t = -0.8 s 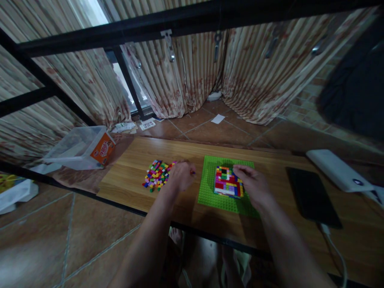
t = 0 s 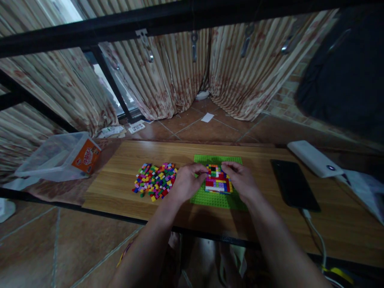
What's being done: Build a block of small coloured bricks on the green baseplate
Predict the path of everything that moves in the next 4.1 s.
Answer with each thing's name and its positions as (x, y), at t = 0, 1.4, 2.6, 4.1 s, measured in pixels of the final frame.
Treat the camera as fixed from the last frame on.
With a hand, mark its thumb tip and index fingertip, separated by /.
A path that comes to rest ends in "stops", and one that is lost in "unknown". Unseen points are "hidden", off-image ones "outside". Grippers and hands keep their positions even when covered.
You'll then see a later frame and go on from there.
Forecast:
left hand: (207, 175)/(210, 174) (207, 177)/(211, 174) (174, 173)/(181, 171) (208, 176)/(208, 176)
right hand: (221, 165)/(221, 165) (213, 171)/(216, 163) (218, 168)/(218, 165) (216, 168)/(217, 164)

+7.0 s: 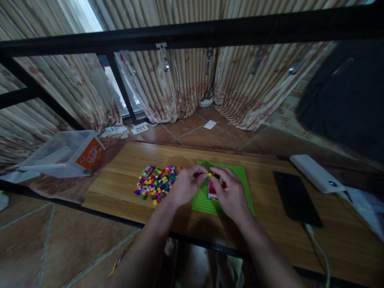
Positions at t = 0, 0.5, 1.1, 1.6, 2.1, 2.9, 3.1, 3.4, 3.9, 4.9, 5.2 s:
small yellow brick: (209, 174) (214, 175) (238, 166) (235, 168) (227, 171) (215, 184) (213, 185) (212, 184) hidden hidden hidden
left hand: (206, 176)/(209, 177) (213, 175)/(213, 177) (208, 185)/(211, 188) (211, 184)/(212, 185) (214, 184)/(210, 184) (208, 184)/(210, 186) (210, 183)/(211, 186) (209, 185)/(213, 188) (208, 184)/(210, 189) (207, 180)/(209, 186) (213, 181)/(211, 182)
right hand: (213, 177)/(208, 170) (216, 178)/(210, 174) (238, 168)/(234, 165) (234, 169)/(231, 166) (226, 173)/(226, 172) (215, 186)/(216, 183) (214, 185)/(215, 182) (214, 185)/(216, 184) (216, 181)/(217, 182) (229, 170)/(225, 171) unknown

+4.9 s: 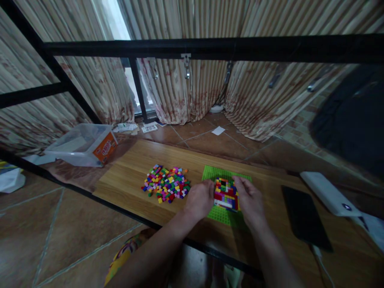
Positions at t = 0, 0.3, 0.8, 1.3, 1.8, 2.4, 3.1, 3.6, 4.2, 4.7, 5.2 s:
small yellow brick: hidden hidden hidden hidden hidden (216, 183) (224, 191) (223, 191) hidden hidden hidden
left hand: (213, 185)/(214, 191) (219, 186)/(217, 187) (220, 188)/(217, 186) (172, 176)/(172, 175) (173, 174)/(177, 176) (214, 186)/(218, 185) (208, 186)/(215, 185) (213, 187)/(218, 188) (219, 187)/(217, 185) (219, 188)/(218, 185) (226, 188)/(217, 181)

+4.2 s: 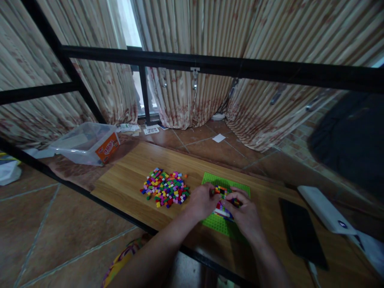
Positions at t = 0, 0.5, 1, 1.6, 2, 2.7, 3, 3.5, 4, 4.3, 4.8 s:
pile of loose coloured bricks: (166, 187) (166, 187) (166, 187) (166, 187) (166, 187) (167, 192) (170, 195) (171, 198) (171, 193) stops
small light blue brick: hidden hidden hidden hidden hidden hidden hidden hidden (185, 178) (193, 182) (213, 187)
left hand: (218, 196)/(216, 193) (218, 196)/(217, 193) (225, 197)/(216, 189) (219, 201)/(216, 192) (177, 172)/(179, 168) (164, 170)/(169, 172) (170, 173)/(175, 176) (174, 171)/(176, 177) (177, 175)/(184, 169) (191, 188)/(196, 185) (213, 192)/(216, 191)
right hand: (224, 200)/(226, 201) (223, 200)/(225, 201) (237, 190)/(235, 190) (233, 188)/(234, 184) (200, 194)/(199, 189) (177, 181)/(178, 171) (181, 183)/(180, 174) (185, 182)/(183, 176) (186, 179)/(186, 174) (195, 180)/(196, 176) (216, 189)/(213, 186)

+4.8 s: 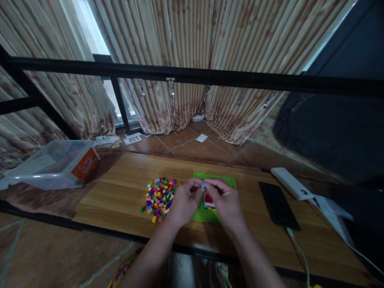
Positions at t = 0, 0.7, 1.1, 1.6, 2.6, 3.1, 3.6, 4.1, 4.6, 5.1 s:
small light blue brick: (203, 185) (222, 196) (218, 194) (218, 195) (219, 196) hidden hidden hidden hidden hidden
small purple and yellow brick piece: hidden hidden hidden hidden hidden hidden hidden hidden (176, 176) (187, 180)
left hand: (204, 189)/(207, 187) (204, 187)/(203, 180) (212, 190)/(207, 182) (213, 190)/(207, 180) (210, 192)/(208, 180) (214, 194)/(207, 180) (214, 197)/(207, 182) (171, 185)/(172, 181) (181, 176)/(181, 173) (216, 183)/(213, 179)
right hand: (207, 185)/(203, 183) (223, 198)/(223, 195) (219, 196)/(219, 192) (218, 196)/(218, 191) (222, 196)/(220, 196) (219, 194)/(221, 195) (218, 196)/(220, 195) (223, 189)/(224, 189) (228, 185)/(227, 185) (217, 191)/(215, 186)

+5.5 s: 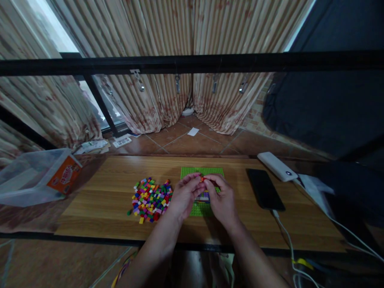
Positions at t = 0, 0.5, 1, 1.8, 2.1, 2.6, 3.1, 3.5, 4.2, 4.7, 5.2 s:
small orange-red brick: (202, 179) (204, 179) (204, 180) (211, 189) (207, 189) (208, 189) hidden hidden hidden hidden hidden
small purple and yellow brick piece: (181, 180) (194, 184) (197, 185) (187, 181) (187, 181) (187, 181) (186, 183) (186, 182) hidden hidden hidden
left hand: (201, 178)/(200, 176) (206, 183)/(205, 183) (205, 182)/(207, 183) (195, 178)/(197, 179) (195, 178)/(196, 180) (193, 178)/(196, 179) (194, 178)/(196, 181) (193, 178)/(196, 181) (203, 180)/(203, 184) stops
right hand: (208, 181)/(203, 180) (207, 181)/(203, 182) (209, 182)/(204, 181) (213, 189)/(210, 191) (209, 189)/(207, 190) (209, 189)/(208, 191) (212, 181)/(214, 183) (207, 183)/(214, 182) (213, 182)/(208, 177) (217, 185)/(214, 183) (211, 189)/(210, 189)

